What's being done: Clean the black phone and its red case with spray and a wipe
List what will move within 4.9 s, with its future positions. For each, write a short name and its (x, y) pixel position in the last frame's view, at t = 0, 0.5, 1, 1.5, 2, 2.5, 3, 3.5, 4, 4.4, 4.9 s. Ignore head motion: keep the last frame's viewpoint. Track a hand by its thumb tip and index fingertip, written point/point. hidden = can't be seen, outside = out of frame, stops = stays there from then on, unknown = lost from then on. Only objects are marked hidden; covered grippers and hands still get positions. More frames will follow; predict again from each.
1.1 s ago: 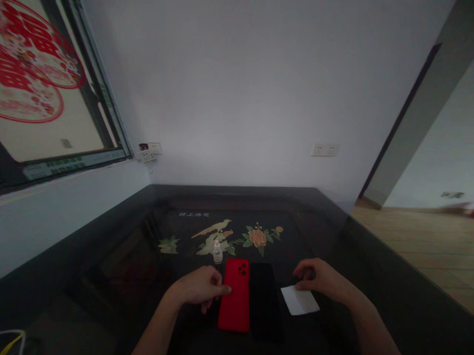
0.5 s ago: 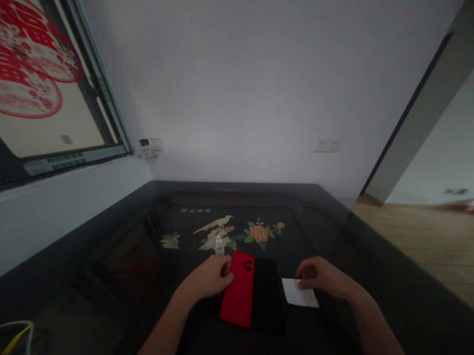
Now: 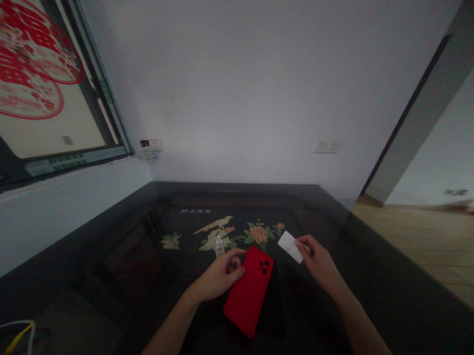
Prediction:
red phone case: (250, 291) (254, 281) (251, 279) (253, 287) (248, 277) (241, 279) (244, 277) (247, 283) (243, 273) (248, 280) (249, 280)
white wipe: (290, 247) (256, 275) (259, 282) (265, 253) (252, 295) (268, 256) (279, 239) (255, 262) (246, 338) (278, 239) (252, 272)
left hand: (246, 270)/(248, 260) (248, 264)/(245, 262) (248, 264)/(245, 260) (249, 268)/(248, 263) (244, 261)/(242, 259) (243, 257)/(246, 261) (247, 259)/(261, 273) (240, 249)/(262, 270) (234, 245)/(259, 262) (242, 249)/(264, 268) (243, 250)/(260, 264)
right hand: (296, 242)/(295, 247) (260, 279)/(253, 278) (264, 279)/(261, 277) (268, 259)/(264, 253) (256, 303)/(252, 299) (273, 256)/(271, 255) (283, 244)/(283, 241) (261, 272)/(254, 267) (253, 340)/(245, 328) (281, 245)/(281, 241) (257, 283)/(254, 278)

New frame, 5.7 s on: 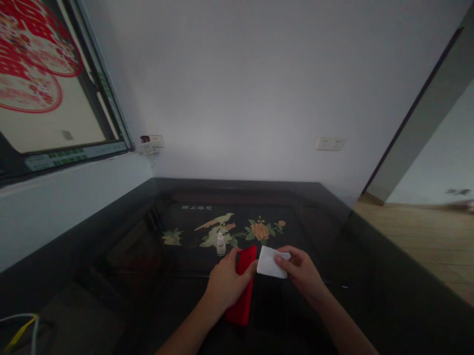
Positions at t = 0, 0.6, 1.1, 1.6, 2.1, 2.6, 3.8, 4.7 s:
black phone: (270, 296) (270, 296) (270, 296) (270, 296) (270, 296) (270, 296) (273, 284) (258, 287)
white wipe: (272, 262) (278, 249) (277, 249) (277, 249) (277, 249) (283, 243) stops
left hand: (255, 263)/(245, 255) (253, 266)/(235, 255) (247, 268)/(231, 256) (248, 268)/(231, 257) (250, 266)/(228, 254) (256, 266)/(242, 257) (283, 285)/(257, 258) (267, 272)/(259, 257)
right hand: (275, 257)/(273, 256) (282, 246)/(281, 243) (281, 247)/(278, 244) (281, 246)/(278, 242) (281, 246)/(279, 242) (286, 241)/(285, 238) (287, 242)/(285, 240) (288, 239)/(287, 236)

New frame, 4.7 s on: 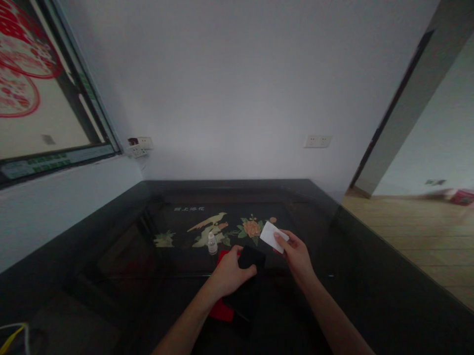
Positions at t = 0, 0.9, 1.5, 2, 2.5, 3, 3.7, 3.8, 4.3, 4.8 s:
black phone: (247, 281) (248, 276) (243, 267) (241, 267) (251, 282) (243, 272) (235, 272) (234, 270) (243, 277) (238, 269)
white wipe: (273, 237) (260, 241) (245, 272) (252, 299) (253, 247) (248, 318) (264, 244) (265, 242) (259, 242) (241, 266)
left hand: (256, 267)/(249, 253) (242, 249)/(256, 248) (236, 244)/(249, 242) (233, 242)/(248, 244) (238, 242)/(261, 247) (229, 236)/(251, 243) (243, 248)/(246, 257) (239, 244)/(249, 257) (239, 245)/(263, 261) (232, 244)/(252, 249)
right hand: (275, 235)/(275, 232) (263, 246)/(260, 241) (251, 279)/(245, 275) (254, 292)/(250, 290) (258, 252)/(254, 248) (252, 315)/(247, 311) (266, 241)/(267, 240) (267, 239)/(269, 238) (263, 246)/(261, 245) (251, 279)/(242, 273)

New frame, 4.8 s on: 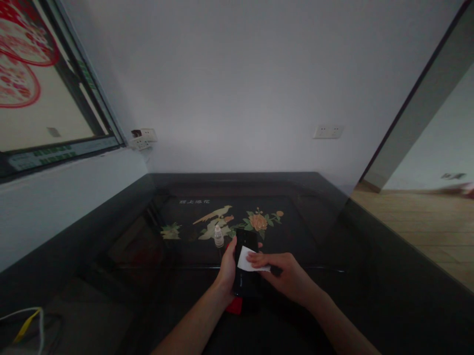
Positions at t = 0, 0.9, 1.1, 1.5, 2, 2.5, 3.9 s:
black phone: (247, 263) (250, 267) (251, 269) (247, 264) (251, 268) (247, 257) (254, 269)
white wipe: (250, 260) (277, 231) (261, 241) (247, 275) (265, 260) (266, 268) (280, 295)
right hand: (260, 273)/(251, 267) (280, 235)/(280, 234) (267, 252)/(263, 248) (257, 286)/(250, 283) (269, 256)/(271, 255) (276, 279)/(277, 272) (286, 304)/(280, 298)

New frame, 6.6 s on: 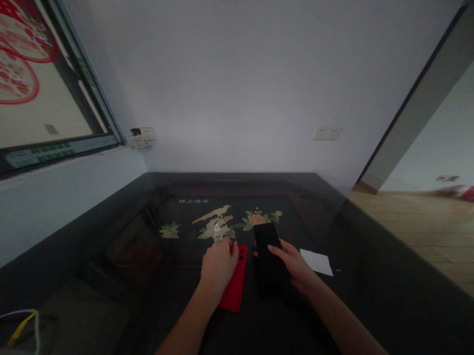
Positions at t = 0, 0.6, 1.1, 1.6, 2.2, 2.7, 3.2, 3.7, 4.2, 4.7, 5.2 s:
red phone case: (235, 278) (235, 276) (252, 268) (258, 271) (256, 268) (258, 268) (263, 273) (263, 271) (259, 284) (258, 282) (262, 251)
black phone: (270, 253) (271, 254) (271, 253) (268, 259) (264, 259) (264, 264) (265, 271) (265, 267) (260, 283) (259, 280) (262, 250)
left hand: (240, 245)/(233, 253) (226, 257)/(224, 260) (241, 250)/(240, 246) (253, 248)/(249, 249) (251, 244)/(249, 248) (248, 240)/(250, 244) (245, 236)/(250, 247) (242, 236)/(246, 245) (253, 241)/(255, 244) (251, 238)/(251, 239) (255, 246)/(255, 254)
right hand: (266, 245)/(262, 241) (267, 245)/(262, 242) (266, 246)/(264, 240) (265, 248)/(261, 247) (264, 251)/(261, 235) (267, 245)/(264, 235) (261, 250)/(255, 252) (264, 251)/(258, 260) (258, 271)/(255, 283) (259, 270)/(251, 273) (265, 257)/(258, 243)

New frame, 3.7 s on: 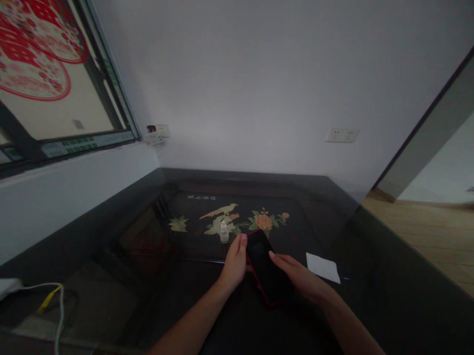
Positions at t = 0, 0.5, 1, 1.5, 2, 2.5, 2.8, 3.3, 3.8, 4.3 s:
red phone case: (267, 270) (263, 283) (263, 280) (267, 251) (265, 251) (262, 256) (255, 272) (261, 280) stops
black phone: (270, 267) (264, 282) (263, 279) (267, 250) (265, 250) (262, 256) (255, 272) (261, 280) stops
left hand: (248, 235)/(251, 244) (258, 240)/(260, 244) (257, 237)/(256, 238) (260, 246)/(259, 253) (253, 245)/(255, 254) (254, 242)/(254, 244) (250, 238)/(253, 238) (254, 243)/(255, 246) (256, 248)/(251, 244) (254, 250)/(252, 243)
right hand: (269, 250)/(263, 259) (262, 270)/(258, 281) (263, 269)/(255, 272) (270, 256)/(263, 243) (271, 277)/(260, 247) (267, 285)/(257, 254) (269, 299)/(250, 270) (266, 260)/(263, 246) (266, 255)/(266, 246) (269, 256)/(266, 248)

